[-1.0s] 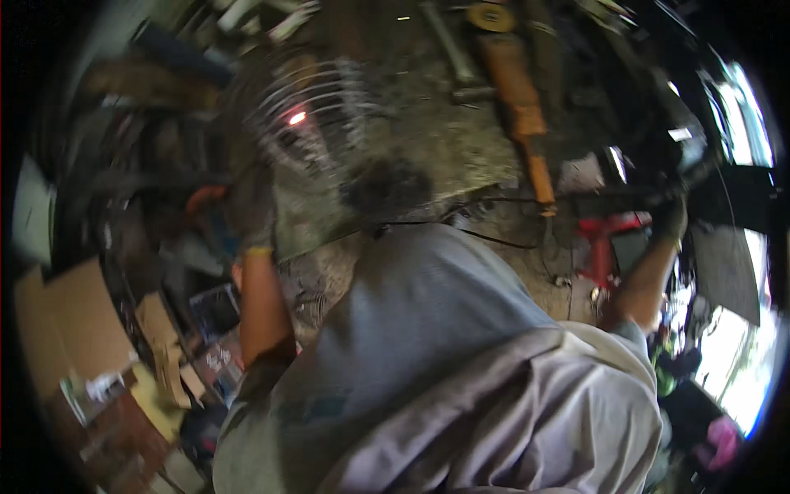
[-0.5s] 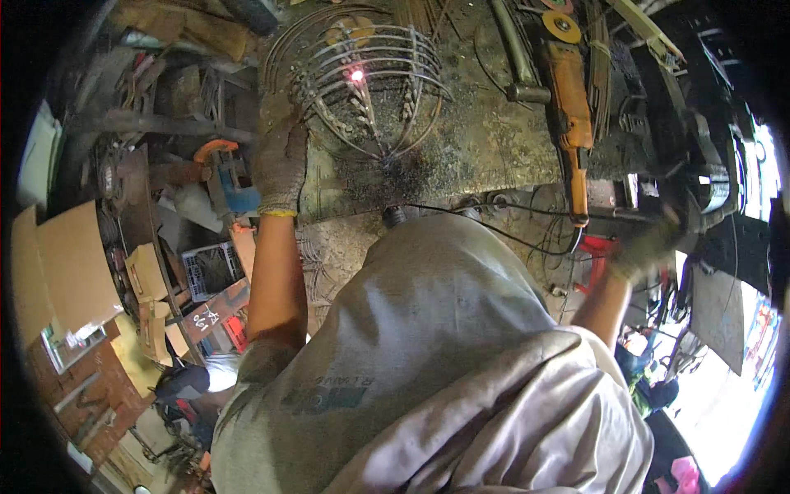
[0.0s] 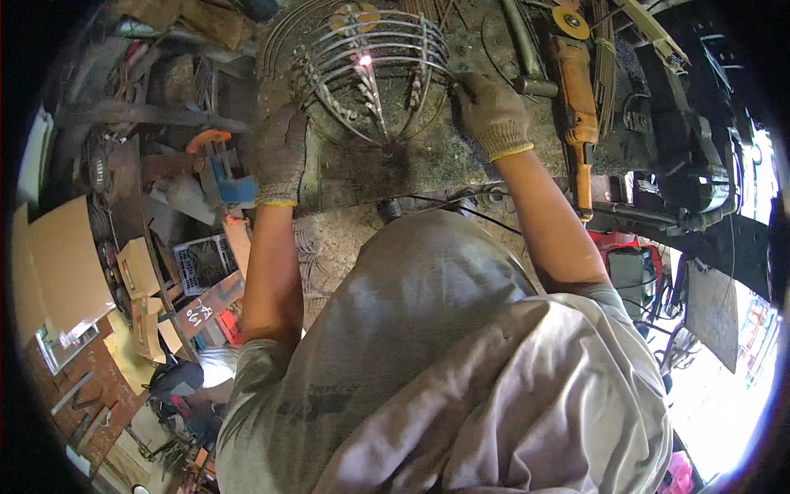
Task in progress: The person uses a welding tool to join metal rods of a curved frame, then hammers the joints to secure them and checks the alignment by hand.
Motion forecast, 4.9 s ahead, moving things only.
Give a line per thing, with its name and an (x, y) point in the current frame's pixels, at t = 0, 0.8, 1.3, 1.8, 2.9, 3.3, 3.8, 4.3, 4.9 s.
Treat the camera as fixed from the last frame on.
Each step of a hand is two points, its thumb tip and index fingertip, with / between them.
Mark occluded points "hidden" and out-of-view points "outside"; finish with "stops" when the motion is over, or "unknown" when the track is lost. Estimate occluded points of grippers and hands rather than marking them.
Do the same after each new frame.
left hand: (301, 115)/(292, 107) (309, 118)/(302, 108) (314, 120)/(306, 117) (308, 125)/(298, 114) (289, 129)/(274, 118) (313, 161)/(298, 148) (338, 211)/(320, 186) (335, 207)/(319, 185) (330, 203)/(318, 180)
right hand: (456, 88)/(461, 77) (456, 86)/(460, 79) (462, 85)/(466, 79) (458, 89)/(462, 81) (440, 93)/(441, 85) (496, 83)/(496, 67) (500, 101)/(494, 88) (440, 6)/(450, 9) (518, 2)/outside

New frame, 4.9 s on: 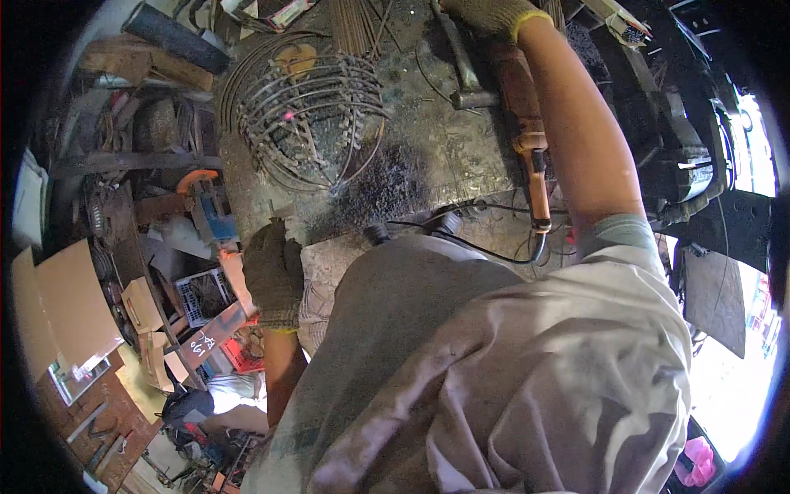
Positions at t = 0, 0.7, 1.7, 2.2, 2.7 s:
left hand: (292, 242)/(279, 223) (280, 229)/(268, 216) (278, 219)/(270, 210) stops
right hand: (453, 10)/(450, 7) (443, 18)/(447, 14) outside (455, 20)/(455, 14) outside

